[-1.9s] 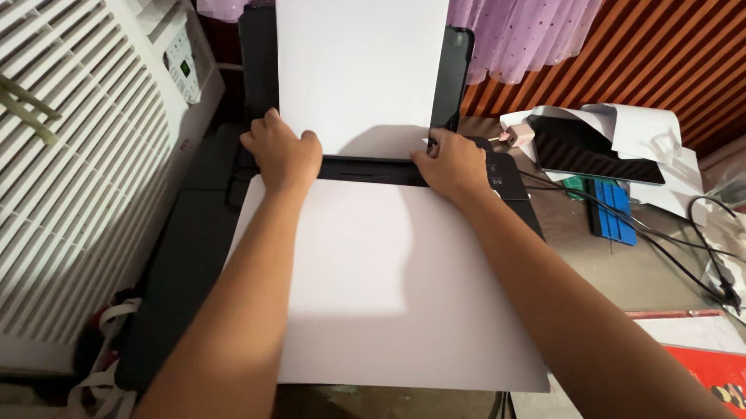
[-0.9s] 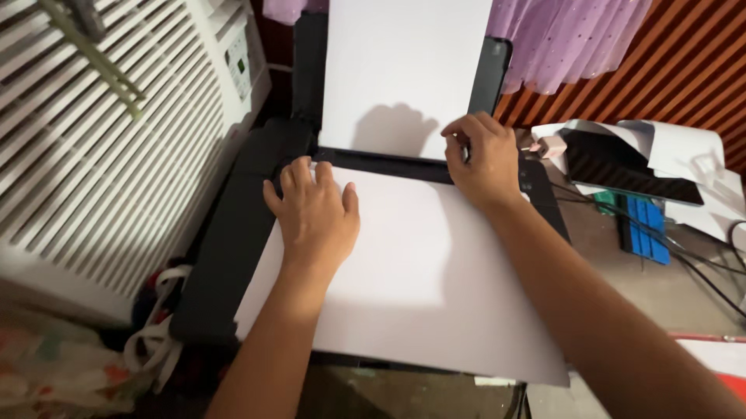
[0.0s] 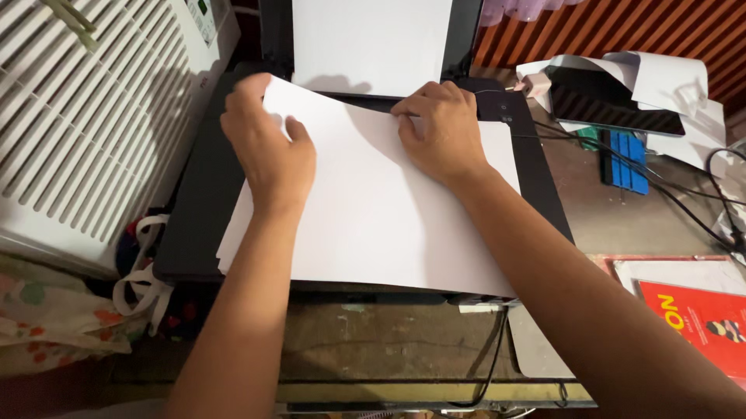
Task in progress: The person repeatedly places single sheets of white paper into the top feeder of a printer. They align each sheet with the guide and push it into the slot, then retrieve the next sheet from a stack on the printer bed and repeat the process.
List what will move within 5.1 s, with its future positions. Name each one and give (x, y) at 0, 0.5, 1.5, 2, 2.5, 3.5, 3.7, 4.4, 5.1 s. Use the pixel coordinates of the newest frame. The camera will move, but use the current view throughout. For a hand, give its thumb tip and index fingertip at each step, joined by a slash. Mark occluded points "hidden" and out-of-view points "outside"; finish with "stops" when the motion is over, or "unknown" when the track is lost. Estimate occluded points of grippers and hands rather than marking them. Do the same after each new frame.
white paper sheet: (379, 198) (378, 201) (375, 204) (374, 205) (374, 207) (355, 211) (348, 194) (385, 5) (370, 19)
left hand: (293, 126)/(271, 88) (273, 87)/(280, 109) (321, 106)/(317, 124) (325, 107)/(319, 130) (314, 101)/(312, 123) (343, 158)/(312, 136) (299, 191)/(277, 166) (351, 148)/(325, 125) (387, 186)/(347, 140)
right hand: (405, 120)/(398, 116) (363, 114)/(366, 92) (333, 115)/(343, 94) (333, 117)/(340, 101) (339, 129)/(347, 87) (370, 103)/(370, 99) (389, 84)/(394, 76) outside outside

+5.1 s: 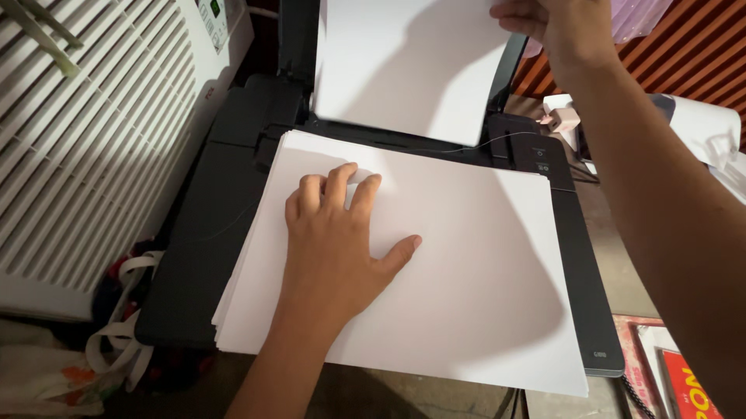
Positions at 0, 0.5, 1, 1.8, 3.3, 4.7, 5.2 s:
white paper sheet: (414, 49) (405, 45) (404, 46) (417, 80) stops
white paper sheet: (408, 256) (408, 256) (408, 256) (408, 256) (417, 249) (419, 278) (419, 278)
left hand: (413, 245)/(371, 185) (415, 245)/(373, 185) (415, 245)/(374, 186) (415, 246)/(375, 187) (415, 237)/(375, 186) (377, 401)/(414, 293) (359, 390)/(417, 292)
right hand: outside outside (514, 11)/(495, 17) (483, 103)/(485, 93) (552, 196)/(571, 161) (485, 408)/(453, 308) (484, 416)/(456, 302)

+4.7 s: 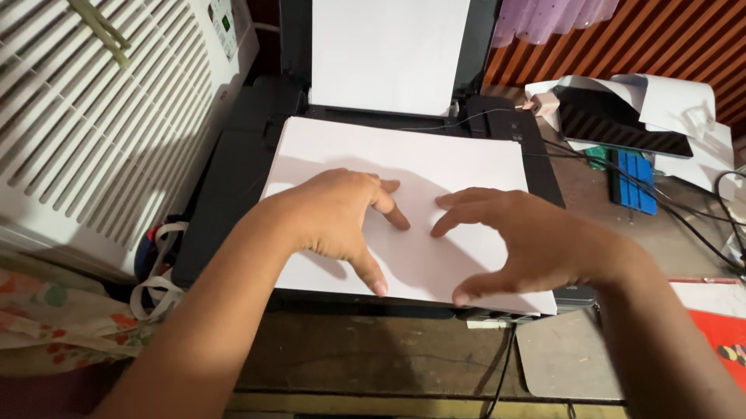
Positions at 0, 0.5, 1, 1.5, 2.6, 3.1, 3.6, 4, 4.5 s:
white paper sheet: (402, 212) (402, 212) (403, 202) (400, 198) (403, 195) (407, 190) (386, 199) stops
left hand: (372, 303)/(400, 229) (358, 302)/(403, 228) (365, 294)/(405, 224) (360, 290)/(398, 236) (282, 139)/(263, 128) (316, 116)/(299, 129) (341, 115)/(336, 112) (323, 109)/(330, 118) (319, 110)/(325, 119)
right hand: (460, 307)/(433, 239) (460, 314)/(434, 232) (463, 284)/(443, 238) (462, 253)/(473, 248) (474, 194)/(478, 203) (449, 200)/(442, 197) (375, 138)/(368, 155) (370, 139)/(360, 155) (368, 142)/(357, 155)

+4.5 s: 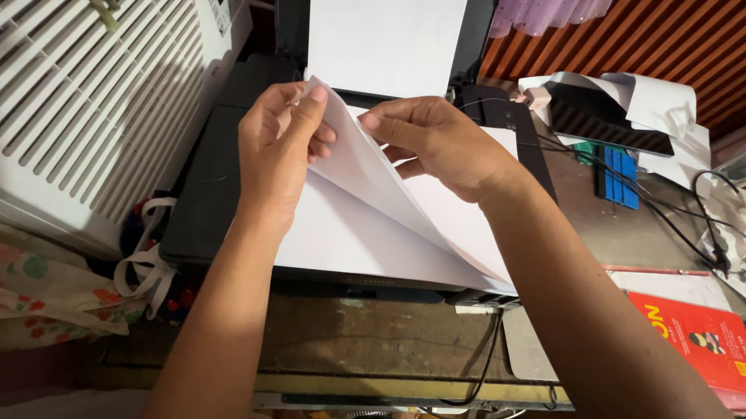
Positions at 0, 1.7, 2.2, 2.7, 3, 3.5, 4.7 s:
white paper sheet: (379, 183) hidden hidden (387, 32) (387, 27) (387, 20) (387, 15)
left hand: (318, 86)/(323, 98) (349, 232)/(343, 165) (356, 227)/(342, 166) (359, 227)/(341, 168) (362, 224)/(345, 163) stops

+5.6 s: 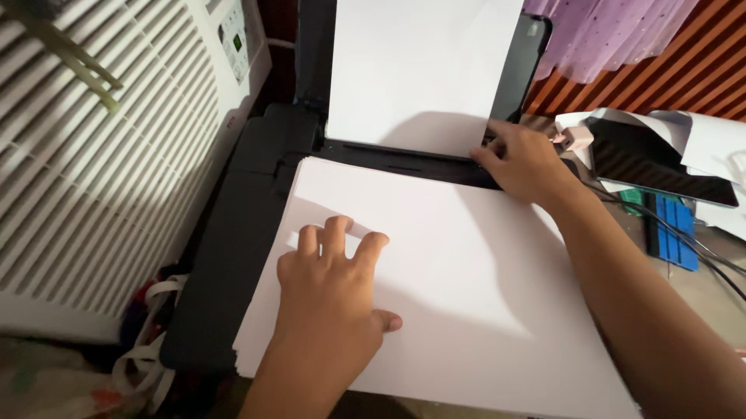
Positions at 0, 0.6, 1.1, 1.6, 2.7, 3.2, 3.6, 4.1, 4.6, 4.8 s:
white paper sheet: (425, 285) (431, 292) (446, 289) (483, 96) (425, 63) (422, 69) stops
left hand: (401, 323)/(380, 242) outside/(380, 257) (384, 317)/(376, 290) (431, 308)/(364, 207) (427, 300)/(370, 226) (430, 302)/(372, 229) (428, 301)/(371, 228) (425, 300)/(370, 230) outside/(432, 309) outside/(430, 310)
right hand: (474, 155)/(490, 130) outside/(472, 287) (495, 346)/(470, 307) (595, 28)/(588, 19) (493, 70)/(492, 66) (494, 131)/(507, 125) (470, 151)/(487, 142) (466, 152)/(486, 135) (469, 228)/(461, 195) (478, 405)/(448, 275)

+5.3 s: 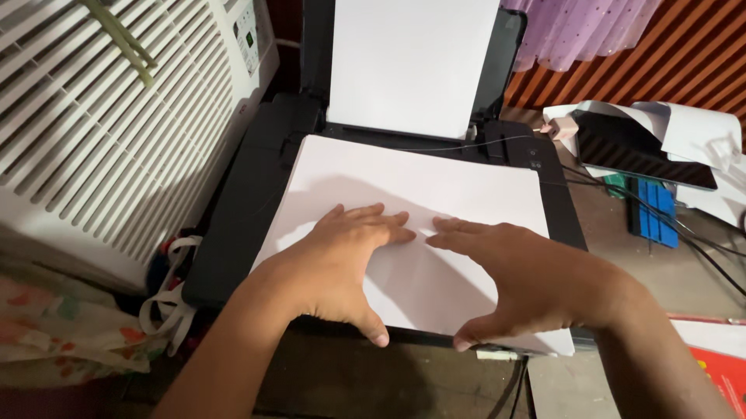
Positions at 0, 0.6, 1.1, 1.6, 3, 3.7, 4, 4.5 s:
white paper sheet: (414, 239) (414, 239) (416, 232) (418, 227) (413, 226) (405, 228) (399, 230) (398, 229)
left hand: (375, 345)/(406, 233) (386, 334)/(406, 228) (400, 320)/(409, 238) (385, 315)/(410, 243) (400, 318)/(404, 250) (487, 268)/(483, 258) (534, 260)/(531, 251) (522, 256)/(523, 245)
right hand: (465, 346)/(432, 235) (462, 335)/(430, 233) (458, 303)/(460, 291) (498, 308)/(482, 289) (564, 270)/(565, 267) (570, 253)/(562, 250) (554, 245)/(551, 238) (551, 251)/(551, 218)

